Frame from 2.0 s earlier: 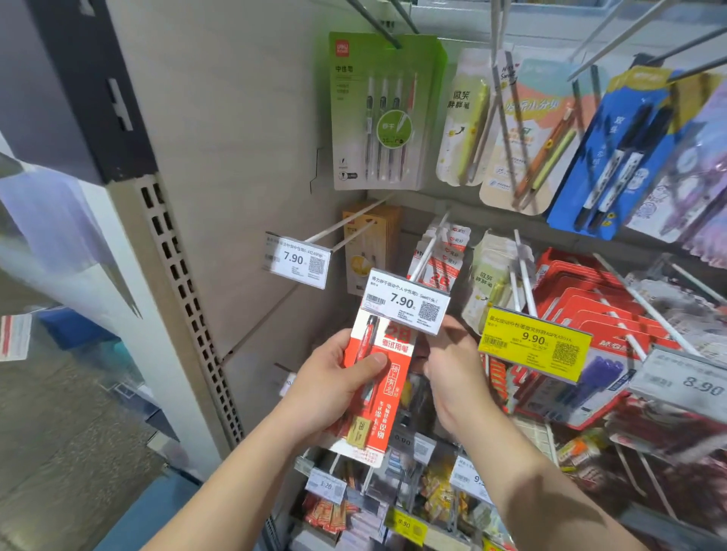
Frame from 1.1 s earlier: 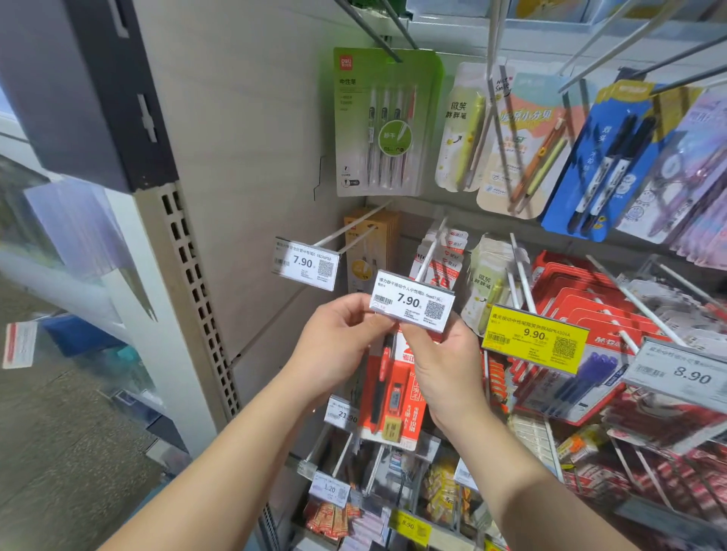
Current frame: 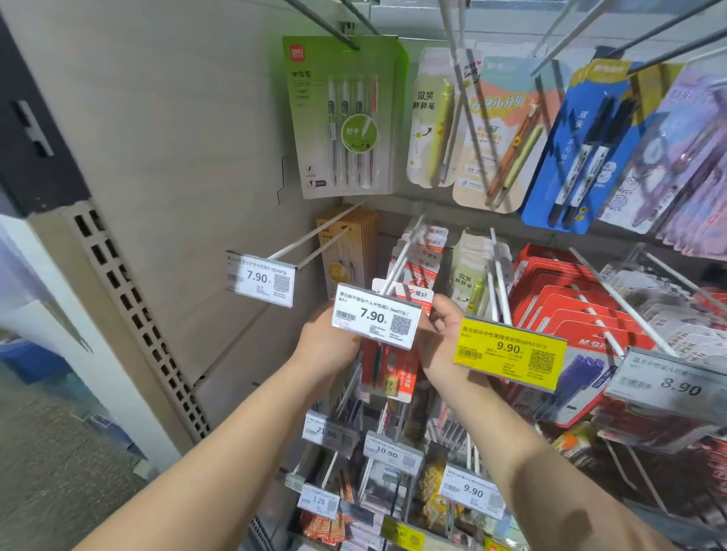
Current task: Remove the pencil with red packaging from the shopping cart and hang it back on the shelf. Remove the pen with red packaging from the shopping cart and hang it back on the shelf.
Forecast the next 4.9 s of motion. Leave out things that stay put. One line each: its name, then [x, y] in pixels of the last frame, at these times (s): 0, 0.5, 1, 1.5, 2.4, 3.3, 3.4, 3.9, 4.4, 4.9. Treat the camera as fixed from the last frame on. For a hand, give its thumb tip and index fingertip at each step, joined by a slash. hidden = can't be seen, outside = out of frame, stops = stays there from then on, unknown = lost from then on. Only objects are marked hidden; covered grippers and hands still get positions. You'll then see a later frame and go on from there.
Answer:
red 2B pencil pack: [393, 347] [401, 304] [402, 304] [402, 304] hidden hidden hidden hidden hidden hidden
left hand: [348, 322]/[365, 321] [373, 290]/[382, 289] [369, 341]/[374, 346] [506, 503]/[520, 515] unknown
right hand: [402, 302]/[397, 295] [417, 283]/[415, 298] [443, 362]/[442, 380] outside unknown

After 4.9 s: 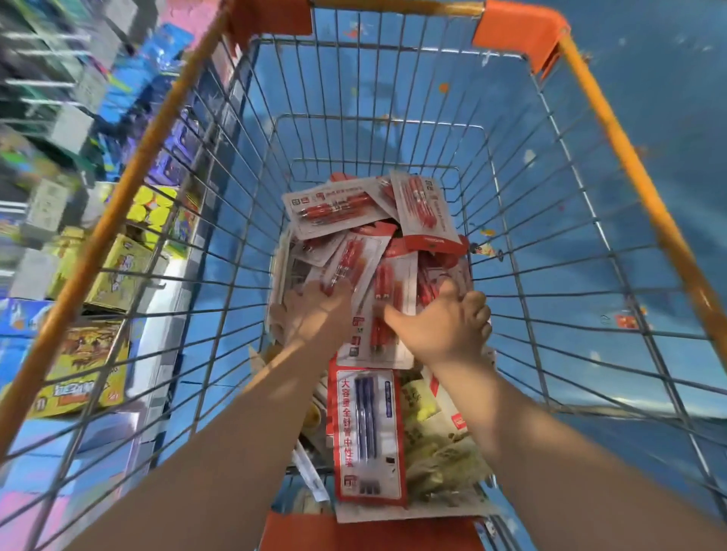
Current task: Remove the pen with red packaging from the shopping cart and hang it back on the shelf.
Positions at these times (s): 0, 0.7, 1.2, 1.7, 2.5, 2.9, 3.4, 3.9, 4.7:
red and white M&G pen pack: [386, 307] [400, 328] [401, 340] [328, 397] [288, 432] outside hidden hidden hidden
red and white M&G pen pack: [346, 273] [349, 304] [332, 324] hidden hidden hidden hidden hidden hidden
red Deli gel ink pen pack: hidden hidden hidden hidden [390, 395] [467, 544] hidden hidden hidden
red Deli gel ink pen pack: hidden [347, 415] [344, 450] hidden hidden hidden hidden hidden hidden
left hand: [340, 277]/[322, 285] [365, 313]/[313, 310] [332, 348]/[334, 336] [337, 386]/[334, 379] [305, 412]/[285, 412] outside unknown
right hand: [376, 300]/[442, 290] [380, 327]/[403, 336] [392, 350]/[385, 334] [349, 381]/[364, 349] [399, 390]/[410, 382] [449, 362]/[428, 321] unknown

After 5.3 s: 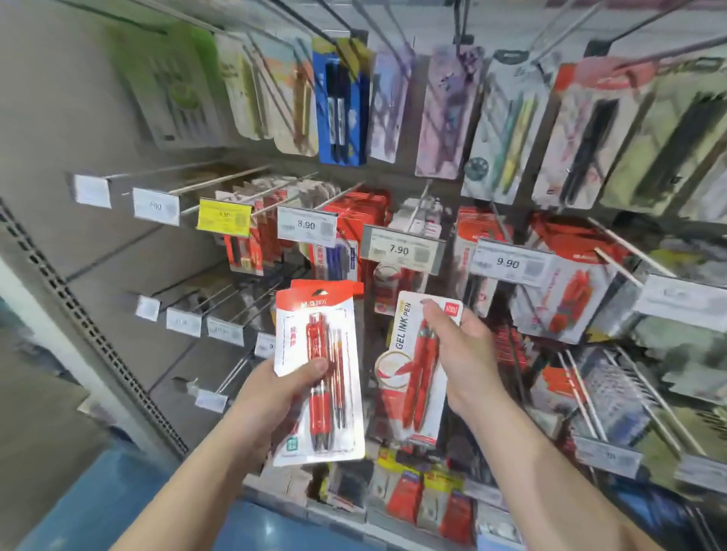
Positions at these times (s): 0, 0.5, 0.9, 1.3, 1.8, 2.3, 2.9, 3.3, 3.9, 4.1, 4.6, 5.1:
red and white M&G pen pack: [319, 374] [293, 349] [300, 344] [303, 342] [302, 347] [305, 362] [366, 395] [427, 448] [524, 453] [546, 436] [618, 394] [612, 364]
red and white M&G pen pack: hidden hidden hidden hidden hidden hidden hidden [396, 395] [500, 340] [512, 325] [495, 296] [494, 291]
red Deli gel ink pen pack: [418, 368] [385, 318] [391, 321] [389, 325] [397, 295] [396, 284] stops
left hand: [327, 366]/[325, 365] [302, 341]/[298, 340] [306, 337]/[305, 336] [309, 335]/[308, 331] [307, 340]/[307, 332] [312, 357]/[313, 347] [367, 372]/[377, 367] [405, 396]/[422, 415] [511, 427]/[501, 408] [532, 415]/[512, 395] [503, 377]/[489, 361] [501, 367]/[490, 354]
right hand: [423, 307]/[419, 309] [399, 259]/[400, 251] [405, 257]/[403, 247] [404, 256]/[398, 244] [419, 257]/[409, 251] [426, 279]/[438, 276] [394, 360]/[388, 376] [466, 420]/[461, 423] [565, 426]/[555, 425] [596, 403]/[582, 398] [657, 336]/[656, 325] [639, 307]/[647, 302]

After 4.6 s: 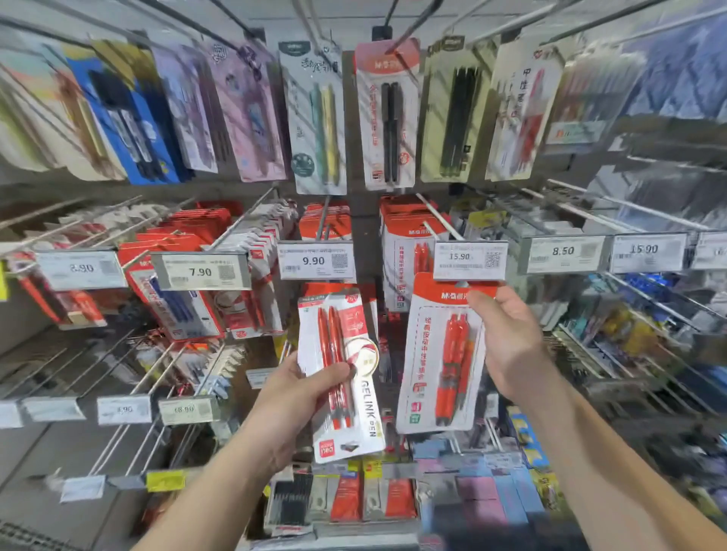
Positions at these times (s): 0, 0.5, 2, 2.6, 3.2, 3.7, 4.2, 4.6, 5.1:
red and white M&G pen pack: [446, 354] [440, 328] hidden [414, 272] stops
red and white M&G pen pack: [332, 291] [329, 286] hidden hidden hidden [322, 297] [293, 356] [257, 390] [198, 436]
red Deli gel ink pen pack: [342, 377] [340, 370] [335, 362] [313, 371] [326, 374] [343, 375] [363, 394] [322, 401] [274, 388]
left hand: [350, 370]/[341, 356] [346, 360]/[340, 349] [348, 351]/[335, 339] [321, 367]/[311, 348] [332, 367]/[323, 356] [349, 365]/[345, 359] [298, 366]/[298, 361] [260, 410]/[260, 398] [206, 432]/[205, 422]
right hand: [466, 293]/[462, 283] [448, 271]/[457, 263] unknown

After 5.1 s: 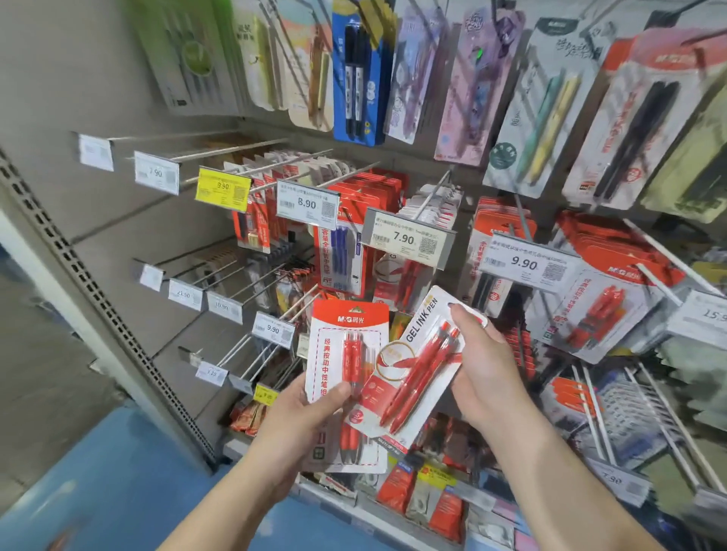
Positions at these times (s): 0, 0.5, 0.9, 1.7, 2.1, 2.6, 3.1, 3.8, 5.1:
red and white M&G pen pack: [345, 384] [307, 356] [303, 341] [312, 336] [315, 334] [317, 336] [318, 338] [370, 360] [631, 401]
red Deli gel ink pen pack: [416, 369] [401, 323] [398, 319] [398, 309] [401, 309] [396, 288] [400, 287] [407, 270] [407, 270]
left hand: [358, 384]/[349, 373] [307, 370]/[307, 352] [300, 356]/[302, 338] [312, 349]/[311, 329] [317, 347]/[315, 328] [317, 350]/[316, 331] [315, 355]/[316, 334] [359, 377]/[364, 351] [664, 343]/[662, 340]
right hand: [448, 308]/[436, 306] [413, 265]/[414, 248] [420, 267]/[421, 246] [407, 247]/[406, 235] [415, 253]/[413, 238] [423, 261]/[421, 243] [429, 248]/[423, 241] [475, 273]/[465, 268] [677, 337]/[674, 324]

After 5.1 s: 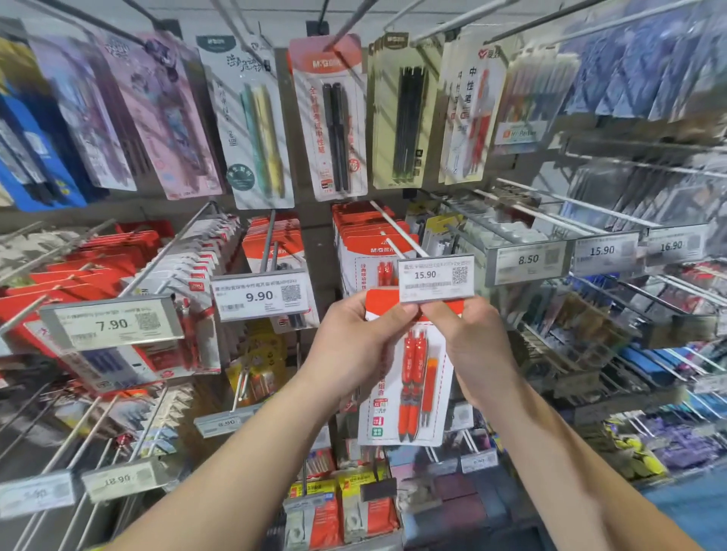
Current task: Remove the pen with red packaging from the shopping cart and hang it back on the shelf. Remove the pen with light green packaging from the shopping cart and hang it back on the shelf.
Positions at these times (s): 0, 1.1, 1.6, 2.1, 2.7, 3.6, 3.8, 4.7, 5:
red and white M&G pen pack: [410, 367] [400, 326] [392, 308] [386, 292] [386, 292] hidden hidden hidden hidden
left hand: [409, 307]/[410, 304] [401, 272]/[398, 274] unknown

